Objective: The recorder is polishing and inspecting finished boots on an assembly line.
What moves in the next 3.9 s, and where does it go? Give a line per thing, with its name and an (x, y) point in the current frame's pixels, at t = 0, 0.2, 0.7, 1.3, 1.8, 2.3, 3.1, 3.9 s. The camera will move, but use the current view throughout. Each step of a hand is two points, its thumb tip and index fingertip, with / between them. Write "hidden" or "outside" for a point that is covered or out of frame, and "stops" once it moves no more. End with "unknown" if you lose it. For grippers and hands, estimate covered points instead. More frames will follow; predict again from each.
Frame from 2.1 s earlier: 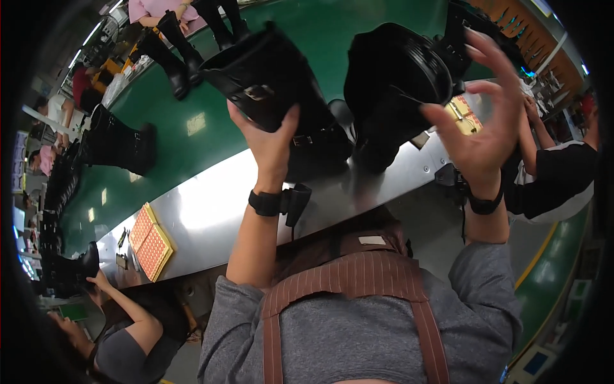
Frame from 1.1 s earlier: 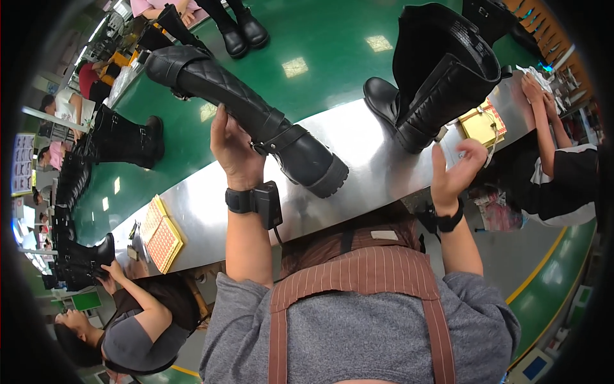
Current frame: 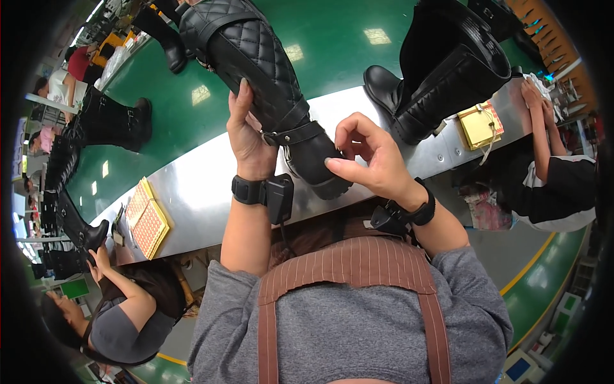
black quilted tall boot: (269, 91) (268, 92) (261, 85) (277, 85) (280, 95) (282, 97) (283, 97) (277, 98)
brown rubber polishing block: (438, 128) (438, 128) (438, 128) (447, 126) (353, 149) (354, 150) (357, 157) (356, 158)
left hand: (239, 84)/(250, 66) (239, 85)/(250, 67) (302, 102)/(237, 84) (316, 106)/(242, 81) (314, 115)/(251, 79) (313, 113)/(253, 79) (317, 117)/(255, 80) (311, 114)/(249, 82)
right hand: (330, 163)/(340, 145) (335, 171)/(333, 140) (331, 179)/(338, 124) (438, 126)/(448, 119) (335, 153)/(339, 137) (334, 153)/(342, 139) (335, 154)/(343, 144) (337, 157)/(346, 149)

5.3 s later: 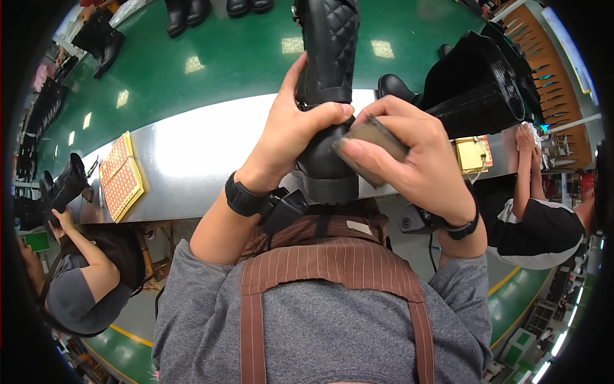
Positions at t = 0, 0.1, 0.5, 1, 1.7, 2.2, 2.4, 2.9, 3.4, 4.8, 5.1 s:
black quilted tall boot: (328, 86) (327, 87) (327, 86) (329, 90) (334, 89) (308, 80) (314, 82) (332, 85) (339, 87) (334, 92) (288, 73)
brown rubber polishing block: (372, 149) (363, 150) (362, 150) (375, 162) (363, 158) (374, 162) (376, 141) (389, 139) (357, 159) (412, 167) (465, 158)
left hand: (348, 108)/(311, 66) (347, 109)/(309, 65) (347, 107)/(310, 64) (350, 117)/(311, 69) (351, 116)/(317, 66) (318, 94)/(299, 65) (323, 93)/(304, 63) (351, 106)/(324, 64) (353, 112)/(334, 69) (342, 122)/(334, 81) (294, 94)/(290, 59)
right hand: (356, 156)/(363, 141) (348, 156)/(359, 140) (348, 155)/(360, 139) (356, 165)/(365, 149) (348, 168)/(364, 149) (350, 155)/(363, 149) (355, 141)/(367, 144) (357, 164)/(379, 141) (341, 178)/(361, 155) (394, 176)/(412, 166) (465, 151)/(466, 152)

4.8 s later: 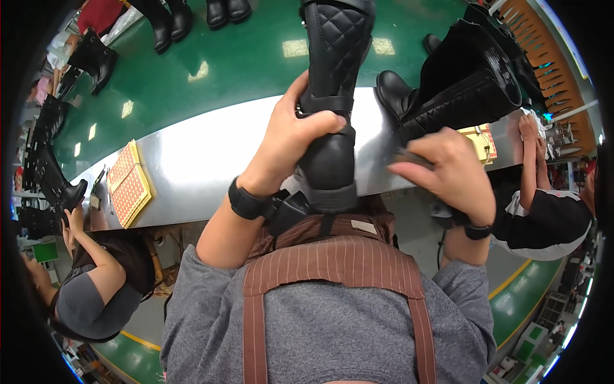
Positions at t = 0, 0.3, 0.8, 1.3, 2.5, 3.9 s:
black quilted tall boot: (331, 91) (286, 74) (254, 93) (239, 78) (224, 96) (212, 113)
brown rubber polishing block: (413, 160) (469, 150) hidden hidden hidden hidden
left hand: (339, 119)/(331, 80) (291, 94)/(287, 61) (268, 175)/(266, 139) (237, 169)/(238, 120) (264, 136)/(254, 130) (270, 152)/(242, 137)
right hand: (396, 170)/(413, 160) (467, 144)/(469, 144) (469, 130)/(485, 122) (297, 91)/(297, 53) (287, 153)/(289, 154) (344, 153)/(356, 167)

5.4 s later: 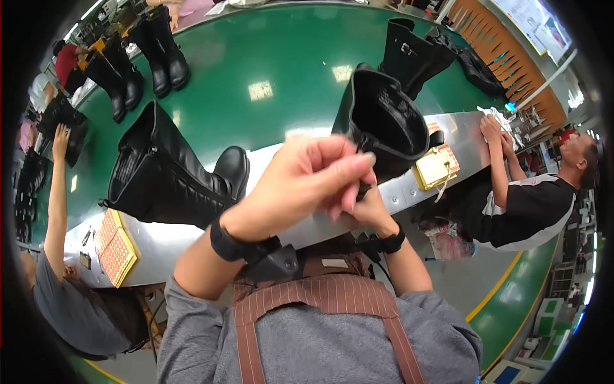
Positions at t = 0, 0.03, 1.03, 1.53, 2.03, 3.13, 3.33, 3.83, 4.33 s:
black quilted tall boot: (173, 178) (173, 178) (197, 192) (189, 188) (221, 233) (215, 83) (222, 84) (227, 81) (223, 79)
black quilted tall boot: (379, 130) (379, 128) (349, 164) (364, 157) (292, 226) (285, 71) stops
left hand: (353, 163)/(355, 187) (357, 163)/(361, 185) (241, 204)/(246, 189) (247, 208)/(250, 186) (241, 185)/(248, 171) (208, 143)/(224, 131) (209, 142)/(228, 130) (213, 141)/(231, 131) (214, 143)/(234, 130)
right hand: (335, 199)/(335, 176) (333, 198)/(335, 175) (324, 190)/(303, 185) (319, 201)/(299, 187) (316, 157)/(290, 142) (312, 120)/(293, 119) stops

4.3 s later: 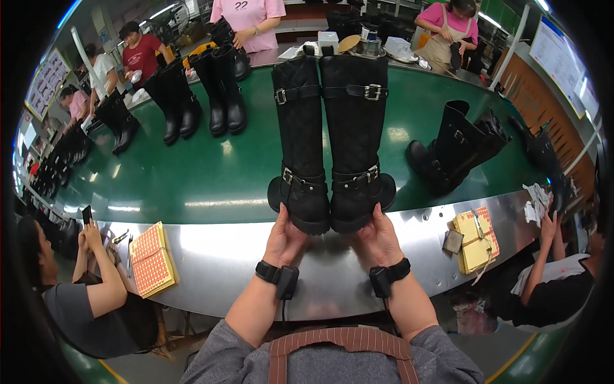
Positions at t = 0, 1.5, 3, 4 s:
black quilted tall boot: (301, 144) (435, 250) (413, 156) (336, 110)
black quilted tall boot: (356, 142) (428, 300) (338, 184) (301, 122)
left hand: (282, 204)/(301, 194) (333, 245)/(344, 222) (295, 215)/(339, 211) (275, 209)/(300, 200)
right hand: (379, 204)/(363, 194) (395, 246)/(394, 227) (353, 256)/(387, 207) (321, 66)/(337, 55)

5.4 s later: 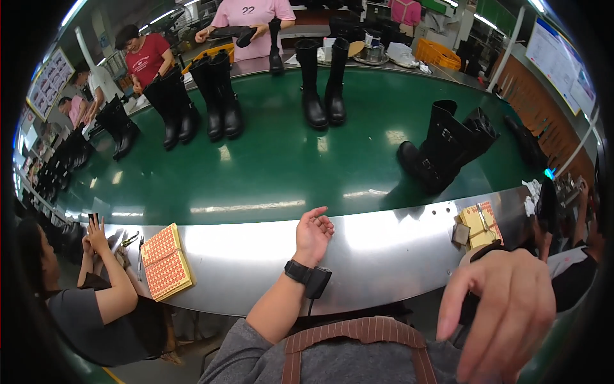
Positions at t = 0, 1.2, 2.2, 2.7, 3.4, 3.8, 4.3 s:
black buckled tall boot: (436, 149) (433, 146) (334, 195) (360, 218) (332, 259) (323, 244) (295, 219)
black buckled tall boot: (477, 136) (472, 139) (473, 218) (483, 232) stops
left hand: (314, 210)/(325, 209) (315, 209)/(323, 207) (343, 244)/(347, 233) (341, 261)/(255, 209) (297, 347)/(325, 332) (315, 315)/(330, 303) (337, 278)/(328, 264)
right hand: (500, 381)/(484, 380) (459, 142)/(464, 132) (492, 214)/(493, 187) (494, 253)/(509, 239) (368, 206)/(362, 229) (357, 215)/(351, 217) (345, 270)/(344, 274)

